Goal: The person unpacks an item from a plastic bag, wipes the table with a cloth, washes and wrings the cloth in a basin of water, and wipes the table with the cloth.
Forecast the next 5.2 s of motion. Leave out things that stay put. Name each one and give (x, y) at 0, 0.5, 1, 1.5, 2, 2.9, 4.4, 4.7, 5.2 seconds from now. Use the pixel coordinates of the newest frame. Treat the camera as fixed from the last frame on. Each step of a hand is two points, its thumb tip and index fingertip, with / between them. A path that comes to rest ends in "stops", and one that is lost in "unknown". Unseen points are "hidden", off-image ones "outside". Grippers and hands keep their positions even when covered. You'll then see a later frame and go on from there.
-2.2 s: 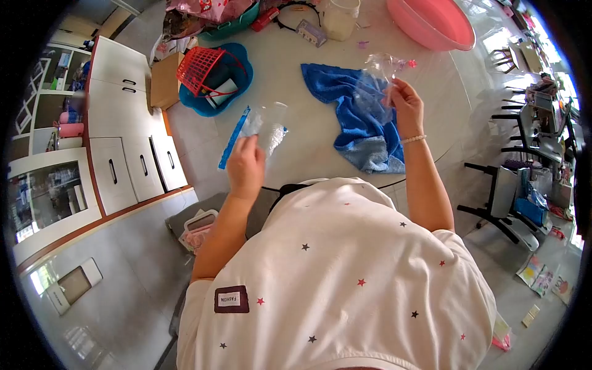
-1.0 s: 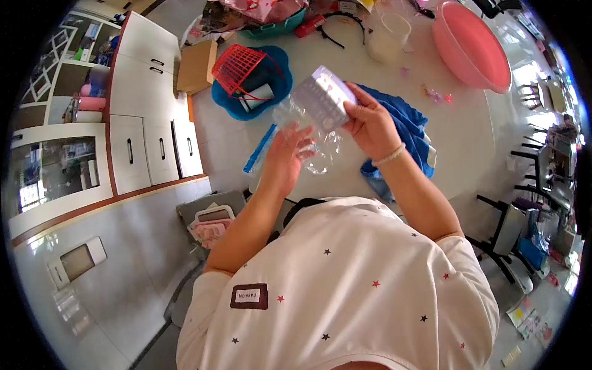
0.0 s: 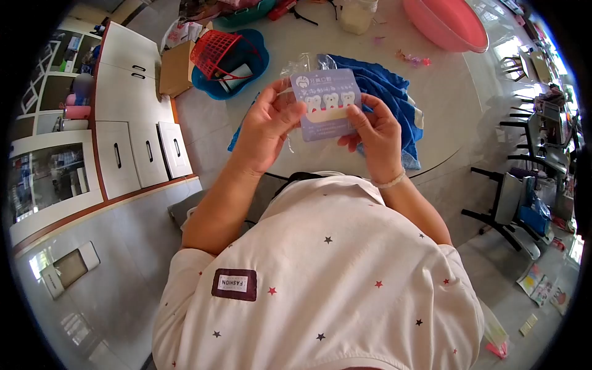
purple card pack with cartoon teeth: (326, 105) (329, 127) (311, 120) (282, 95) (263, 59) (301, 83) (303, 109) (309, 119) (368, 133)
clear plastic wrapper: (305, 67) (312, 80) (303, 79) (269, 73) (251, 62) (276, 63) (275, 79) (289, 90) (333, 97)
blue cloth: (387, 97) (387, 97) (387, 97) (365, 102) (328, 77) (387, 101) (380, 89) (434, 119) (377, 132)
left hand: (303, 106)/(301, 83) (308, 125)/(295, 91) (287, 109)/(295, 99) (259, 101)/(262, 95) (243, 87)/(246, 82) (261, 93)/(262, 86) (259, 110)/(258, 100) (264, 120)/(264, 111) (322, 126)/(318, 116)
right hand: (349, 109)/(351, 99) (349, 118)/(346, 110) (341, 114)/(334, 110) (350, 118)/(340, 101) (294, 76)/(284, 62) (374, 108)/(374, 87) (359, 79)/(365, 60) (428, 100)/(436, 90) (347, 166)/(335, 151)

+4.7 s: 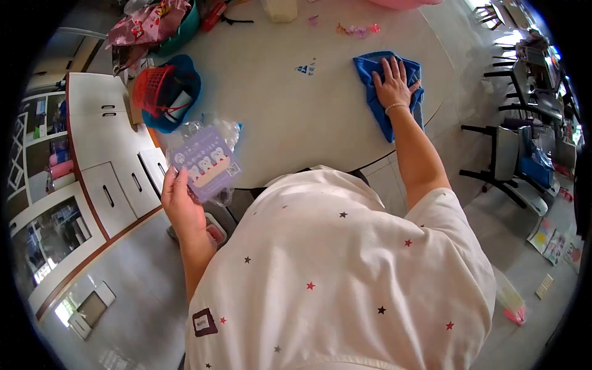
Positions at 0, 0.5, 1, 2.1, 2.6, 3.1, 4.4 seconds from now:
purple card pack with cartoon teeth: (205, 164) (255, 158) (285, 182) (497, 119) (524, 75) (497, 23) hidden
clear plastic wrapper: (196, 129) (202, 126) (255, 214) (393, 83) (434, 53) (413, 38) outside
blue cloth: (390, 92) (317, 128) (410, 74) (420, 71) stops
left hand: (180, 170)/(181, 158) (225, 161)/(224, 149) (260, 192)/(254, 181) (496, 126)/(483, 102) (524, 76)/(517, 61) (497, 24)/(487, 16) unknown
right hand: (376, 74)/(385, 60) (292, 171)/(277, 160) (403, 93)/(389, 80) (501, 122)/(496, 108) (527, 80)/(523, 72) (506, 30)/(503, 27) unknown

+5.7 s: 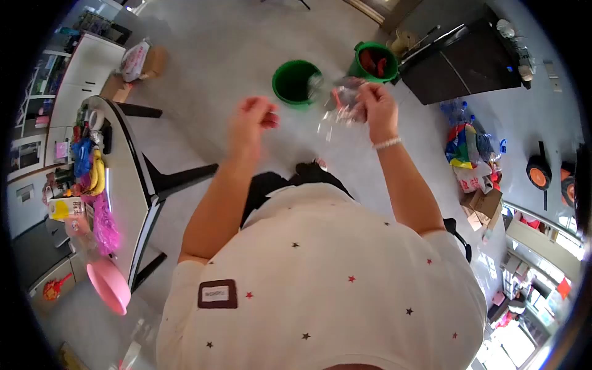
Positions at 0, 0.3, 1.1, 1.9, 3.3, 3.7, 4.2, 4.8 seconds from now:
clear plastic wrapper: (338, 106) (358, 103) (358, 103) hidden hidden hidden hidden hidden
blue cloth: (105, 291) (105, 291) (105, 291) (105, 291) (105, 291) (100, 285) (95, 276) (96, 277)
left hand: (264, 101)/(266, 103) (229, 128)/(231, 130) (316, 85)/(316, 87) (251, 311)/(250, 307) (140, 350)/(139, 348) (110, 326)/(111, 325) (91, 297)/(92, 296) (78, 279)/(80, 278)
right hand: (362, 89)/(361, 88) (406, 111)/(410, 111) (371, 89)/(373, 93) (189, 229)/(192, 227) (112, 320)/(107, 316) (101, 293)/(97, 285) (95, 283)/(91, 278) (95, 279)/(96, 279)

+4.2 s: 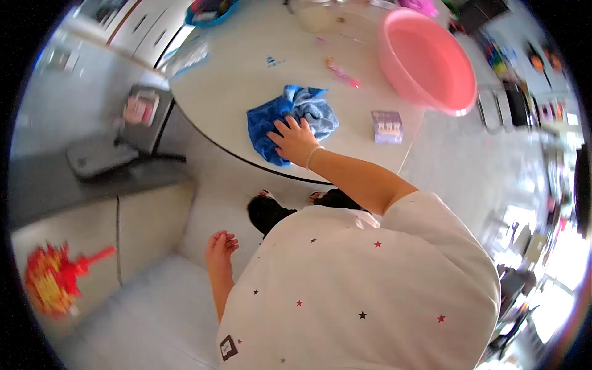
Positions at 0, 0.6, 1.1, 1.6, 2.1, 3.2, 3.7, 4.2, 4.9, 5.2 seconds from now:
purple card pack with cartoon teeth: (388, 127) (388, 127) (388, 127) (388, 127) (388, 127) (297, 79) (254, 79) (248, 105) (225, 52) (235, 35)
pink star hair ornament: (343, 74) (343, 74) (331, 59) (318, 44) (355, 29) stops
left hand: (222, 236)/(226, 233) (207, 137)/(213, 137) (195, 142)/(199, 143) (236, 93)/(240, 97) (203, 110)/(206, 114) (254, 81)/(267, 74) (227, 70)/(233, 64) (214, 67)/(234, 83) (205, 41)/(226, 48) (204, 27)/(213, 39)
right hand: (277, 152)/(269, 134) (335, 92)/(357, 77) (308, 41)/(316, 29) (315, 35)/(316, 39) (329, 43)/(344, 39) (301, 77)/(304, 68) (258, 77)/(263, 68) (265, 106)/(254, 96) (256, 106)/(263, 99) (273, 107)/(284, 98)

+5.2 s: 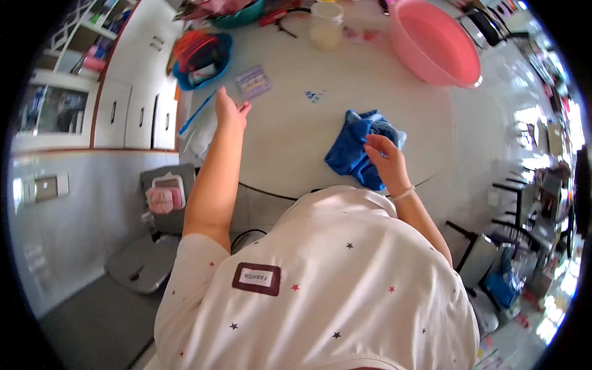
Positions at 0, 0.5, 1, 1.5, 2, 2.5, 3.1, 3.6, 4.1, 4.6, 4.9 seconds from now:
blue cloth: (361, 148) (400, 101) (437, 54) (437, 54) (437, 54) (437, 54) (395, 128) (387, 116) (396, 124) (392, 128) (385, 127)
pink plastic basin: (436, 43) (436, 43) (436, 43) (438, 63) (431, 122) (406, 150) (395, 136) stops
left hand: (221, 85)/(232, 95) (287, 128)/(290, 129) (286, 155)/(289, 154) (269, 190)/(273, 188) (275, 183)/(279, 181) (364, 153)/(372, 146) (385, 159)/(389, 129) (384, 100)/(386, 109) (401, 110)/(410, 126) (382, 122)/(365, 118) (376, 102)/(387, 113)
right hand: (367, 149)/(368, 135) (410, 107)/(413, 92) (434, 75)/(440, 54) (447, 95)/(439, 85) (425, 177)/(421, 165) (357, 200)/(362, 196) (393, 162)/(393, 133) (399, 127)/(399, 117) (419, 106)/(421, 111) (389, 152)/(389, 138) (406, 132)/(399, 115)

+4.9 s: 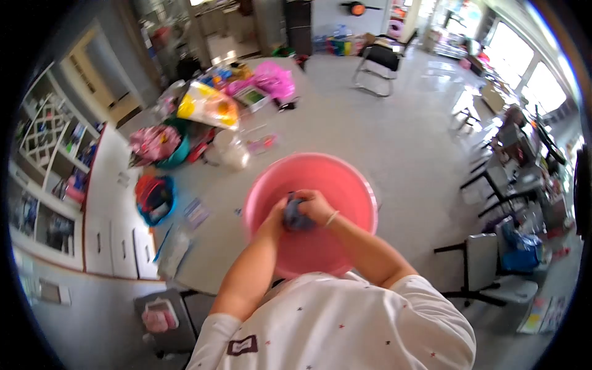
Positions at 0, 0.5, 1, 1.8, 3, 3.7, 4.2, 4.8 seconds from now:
blue cloth: (296, 213) (296, 207) (290, 205) (280, 204) (282, 216) (301, 208) (288, 200) (303, 208)
left hand: (288, 195)/(301, 199) (295, 194)/(309, 195) (293, 211)/(280, 198) (290, 192)/(301, 193) (279, 191)/(298, 196) (294, 223)/(279, 198) (275, 189)/(291, 189) (294, 190)/(290, 191)
right hand: (300, 211)/(289, 201) (302, 191)/(306, 188) (307, 211)/(304, 196) (286, 206)/(289, 200) (278, 239)/(269, 230) (315, 203)/(310, 191) (290, 209)/(286, 203) (311, 184)/(316, 185)

